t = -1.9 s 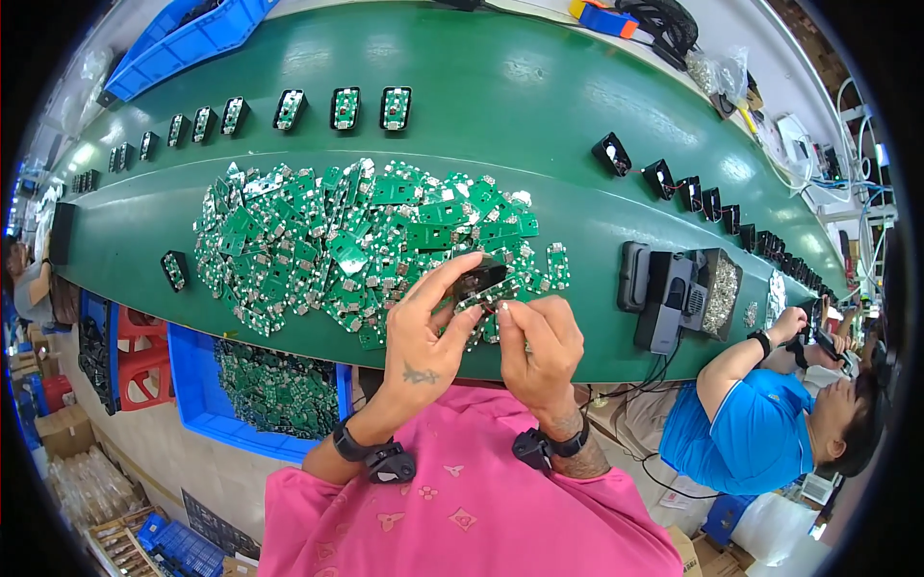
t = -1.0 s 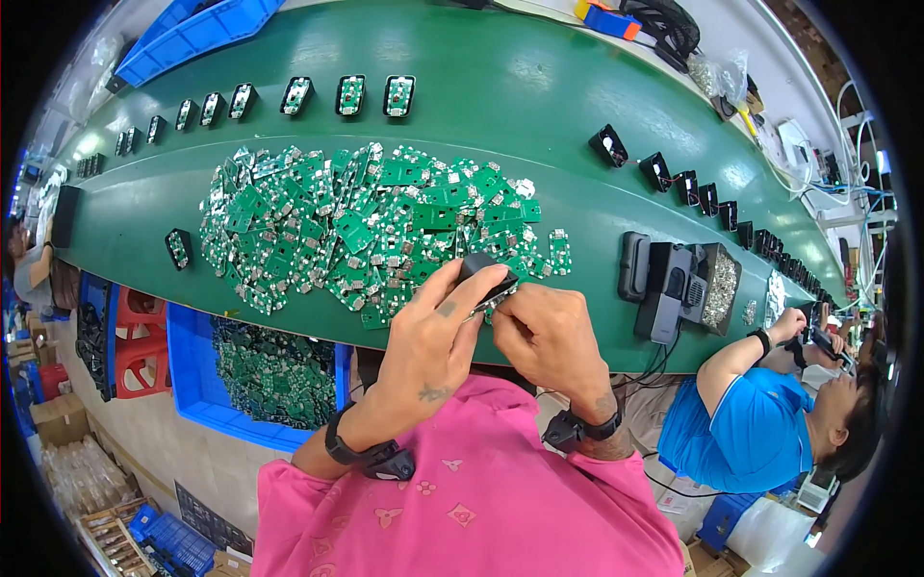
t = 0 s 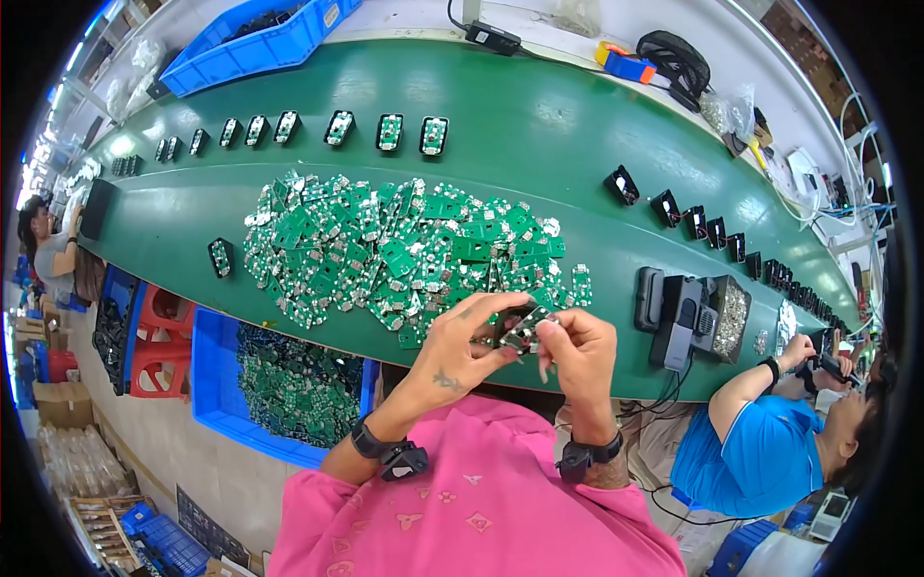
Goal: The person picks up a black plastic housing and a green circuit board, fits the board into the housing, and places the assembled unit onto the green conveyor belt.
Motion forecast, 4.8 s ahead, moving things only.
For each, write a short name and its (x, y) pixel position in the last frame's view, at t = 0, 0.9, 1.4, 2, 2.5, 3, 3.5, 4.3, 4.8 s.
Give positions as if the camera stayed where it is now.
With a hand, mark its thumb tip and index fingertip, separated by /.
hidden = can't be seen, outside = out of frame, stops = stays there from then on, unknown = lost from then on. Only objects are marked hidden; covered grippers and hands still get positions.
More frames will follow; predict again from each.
black plastic housing: (511, 320) (527, 316) (519, 330) (503, 309) (493, 141) (472, 138) stops
green circuit board: (527, 329) (532, 331) (517, 337) (502, 314) (493, 139) (472, 137) stops
black plastic housing: (622, 185) (622, 185) (622, 185) (622, 185) (622, 185) (612, 180) (509, 312) (513, 309) (527, 302)
green circuit board: hidden hidden hidden hidden hidden hidden hidden (549, 347) (537, 330)
left hand: (515, 356)/(522, 295) (504, 340)/(515, 284) (503, 321)/(505, 285) (491, 298)/(493, 265) (438, 308)/(439, 293) (462, 322)/(455, 289) (499, 351)/(491, 292) (507, 346)/(494, 290) (512, 334)/(517, 291)
right hand: (541, 324)/(540, 334) (531, 327)/(541, 349) (518, 325)/(524, 305) (508, 300)/(509, 267) (496, 141)/(503, 131) (602, 200)/(621, 176) (561, 348)/(586, 305) (535, 361)/(533, 353) (532, 351)/(532, 342)

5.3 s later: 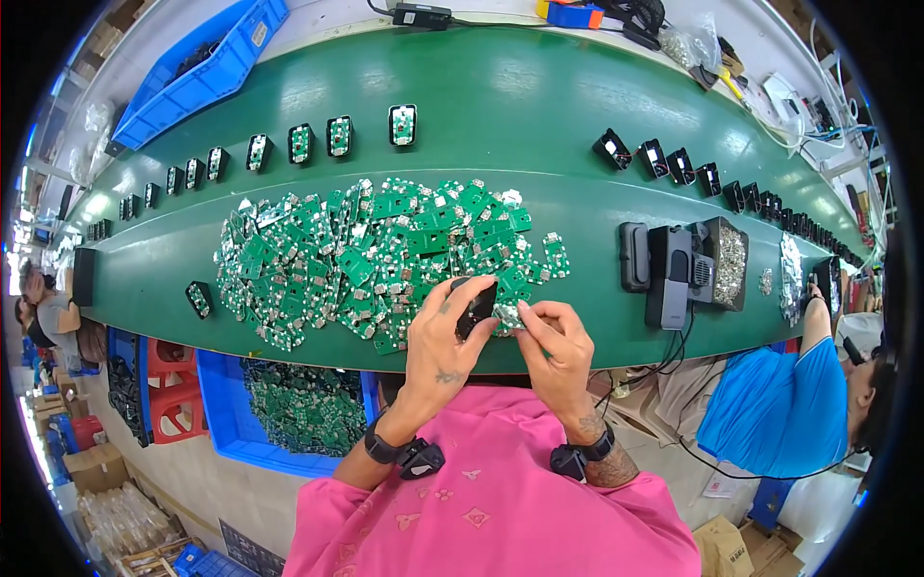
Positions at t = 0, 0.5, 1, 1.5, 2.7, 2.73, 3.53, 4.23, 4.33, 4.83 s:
black plastic housing: (475, 306) (489, 298) (478, 311) (476, 299) (444, 326) (443, 328) (367, 348) (394, 360) (408, 342) (449, 312)
green circuit board: (510, 314) (492, 310) (477, 317) (500, 311) (461, 347) (460, 347) (434, 333) (464, 346) (452, 344) (466, 344)
left hand: (487, 323)/(487, 278) (497, 330)/(486, 269) (484, 332)/(482, 277) (444, 297)/(431, 246) (457, 354)/(457, 305) (457, 354)/(458, 306) (460, 324)/(459, 275) (473, 335)/(472, 283) (469, 330)/(465, 281) (474, 325)/(467, 284)
right hand: (521, 331)/(520, 306) (521, 328)/(511, 302) (489, 324)/(476, 318) (470, 309)/(470, 306) (489, 358)/(493, 353) (489, 360)/(494, 354) (492, 315)/(500, 302) (499, 308)/(515, 329) (474, 324)/(492, 341) (484, 323)/(496, 349)

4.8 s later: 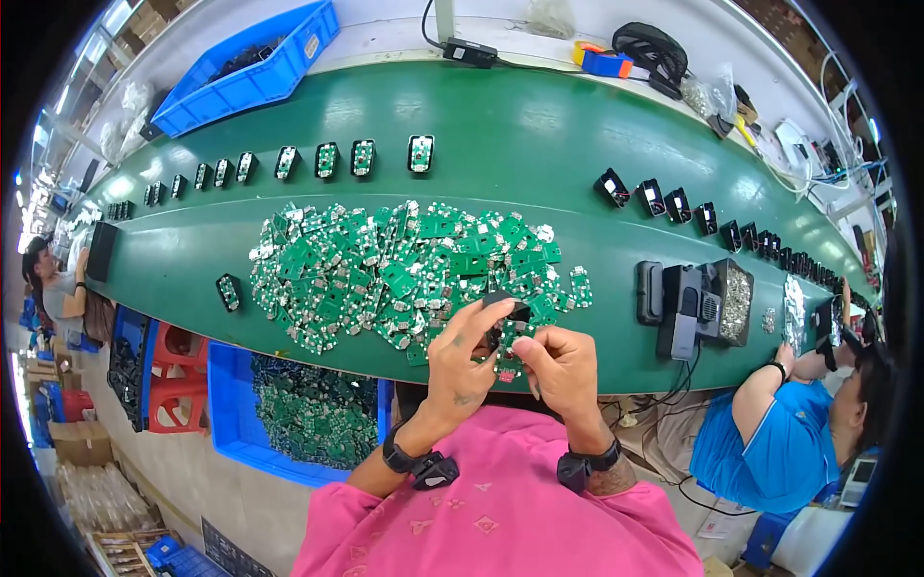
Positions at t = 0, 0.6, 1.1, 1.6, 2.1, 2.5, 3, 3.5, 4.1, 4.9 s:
black plastic housing: (505, 316) (499, 311) (494, 316) (490, 313) (452, 187) (442, 154) (422, 152) stops
green circuit board: (510, 351) (502, 328) (494, 324) (490, 317) (451, 187) (442, 152) (422, 150) stops
black plastic housing: (612, 188) (612, 188) (612, 188) (612, 188) (612, 188) (612, 188) (598, 188) (478, 330) (490, 342) (516, 356)
green circuit board: (580, 287) (580, 287) (580, 287) (580, 287) (580, 287) (580, 287) (580, 287) (581, 284) (564, 360) (531, 355)
left hand: (507, 342)/(507, 302) (481, 330)/(493, 283) (485, 315)/(490, 286) (486, 317)/(489, 288) (398, 303)/(378, 276) (397, 328)/(397, 321) (453, 336)/(446, 315) (498, 346)/(498, 323) (520, 360)/(517, 352) (532, 381)/(523, 333)
right hand: (516, 340)/(526, 365) (510, 327)/(518, 341) (506, 320)/(511, 308) (501, 322)/(497, 289) (464, 181)/(463, 166) (450, 150)/(460, 137) (594, 211)/(603, 185) (574, 314)/(587, 277) (562, 384)/(562, 371) (543, 383)/(545, 357)

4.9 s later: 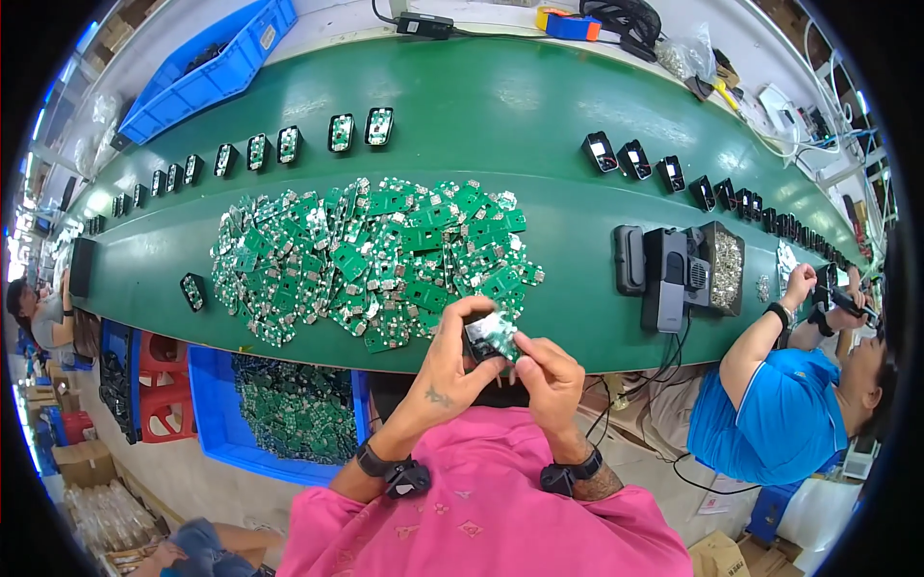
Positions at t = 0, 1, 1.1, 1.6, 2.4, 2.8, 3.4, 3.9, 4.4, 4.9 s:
black plastic housing: (482, 336) (479, 322) (492, 328) (494, 331) (474, 326) (479, 334) (414, 326) (418, 330) (433, 331) (445, 309)
green circuit board: (497, 335) (501, 355) (499, 348) (491, 346) (483, 339) (489, 343) (466, 325) (446, 336) (460, 332) (447, 320)
left hand: (500, 363)/(487, 311) (495, 365)/(474, 293) (501, 373)/(489, 298) (496, 356)/(493, 305) (478, 351)/(473, 297) (476, 355)/(483, 304) (465, 326)/(447, 270) (474, 339)/(458, 275) (473, 325)/(468, 277) (445, 335)/(435, 281)
right hand: (513, 364)/(513, 336) (521, 358)/(518, 338) (519, 354)/(517, 334) (500, 349)/(495, 338) (499, 353)/(502, 350) (500, 359)/(505, 357) (506, 313)/(507, 308) (500, 306)/(501, 323) (502, 329)/(508, 342) (468, 328)/(477, 343)

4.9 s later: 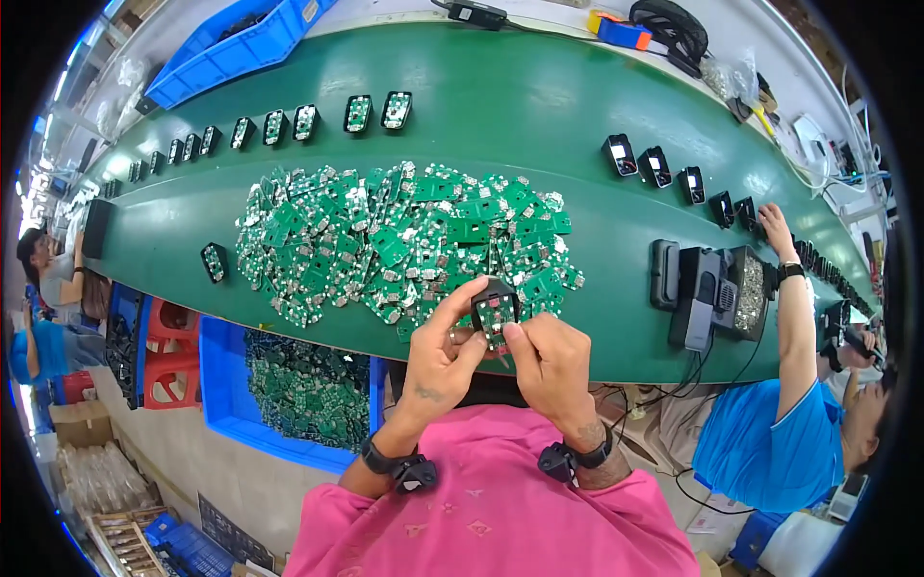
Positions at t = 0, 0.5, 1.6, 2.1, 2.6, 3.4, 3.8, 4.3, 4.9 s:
black plastic housing: (495, 309) (488, 314) (433, 107) (397, 120) stops
green circuit board: (497, 320) (488, 320) (433, 105) (397, 119) stops
black plastic housing: (619, 156) (619, 156) (619, 156) (605, 151) (482, 334) (418, 351) (427, 349) (459, 342) (472, 331)
green circuit board: hidden hidden hidden hidden hidden (500, 336) (519, 361) (497, 342) (494, 348)
left hand: (481, 333)/(476, 277) (474, 313)/(479, 286) (438, 307)/(421, 290) (434, 316)/(424, 302) (493, 352)/(482, 294) (448, 371)/(449, 359) (460, 365)/(462, 357) (484, 355)/(487, 351) (491, 363)/(463, 287)
right hand: (507, 327)/(514, 344) (501, 326)/(504, 289) (447, 116)/(455, 108) (627, 165)/(605, 122) (503, 365)/(488, 301) (507, 370)/(496, 329) (524, 379)/(522, 358) (510, 357)/(515, 341) (522, 356)/(515, 343)

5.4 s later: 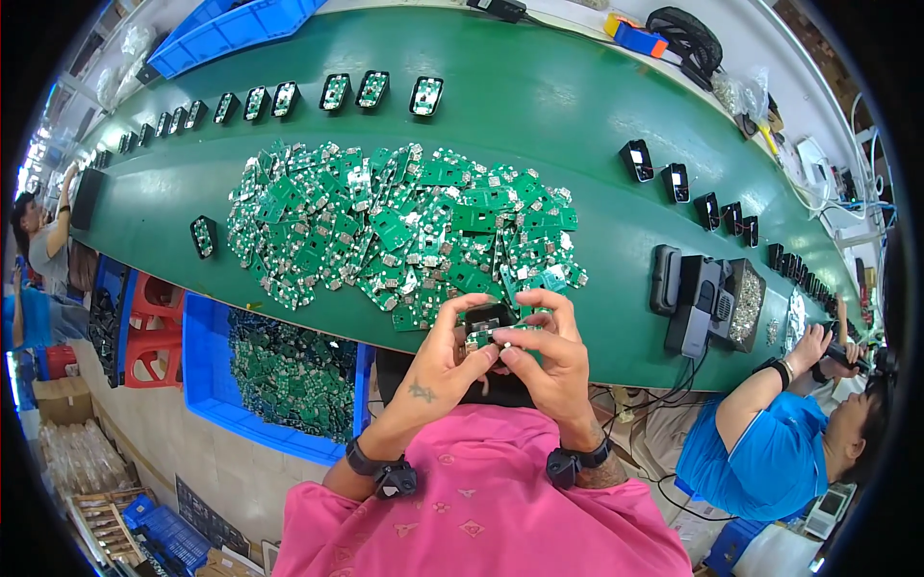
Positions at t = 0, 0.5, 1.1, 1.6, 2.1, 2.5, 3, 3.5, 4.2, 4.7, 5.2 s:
black plastic housing: (488, 325) (485, 316) (490, 318) (486, 310) (483, 308) (501, 318) (491, 319) (487, 310) (479, 300) (477, 300) (478, 211)
green circuit board: (487, 338) (489, 332) (497, 334) (493, 323) (501, 320) (507, 357) (495, 329) (487, 316) (479, 306) (477, 306) (477, 211)
left hand: (494, 351)/(484, 294) (494, 346)/(486, 293) (483, 344)/(483, 290) (481, 333)/(480, 280) (490, 341)/(479, 277) (500, 347)/(496, 284) (474, 331)/(476, 270) (477, 331)/(488, 288) (466, 301)/(475, 274) (464, 303)/(473, 273) (430, 279)/(414, 244)
right hand: (506, 350)/(502, 335) (503, 345)/(506, 337) (504, 348)/(509, 348) (502, 335)/(508, 335) (512, 327)/(512, 323) (508, 331)/(518, 357) (501, 341)/(513, 350) (493, 329)/(510, 350) (485, 310)/(491, 265) (482, 306)/(483, 255) (487, 208)/(480, 174)

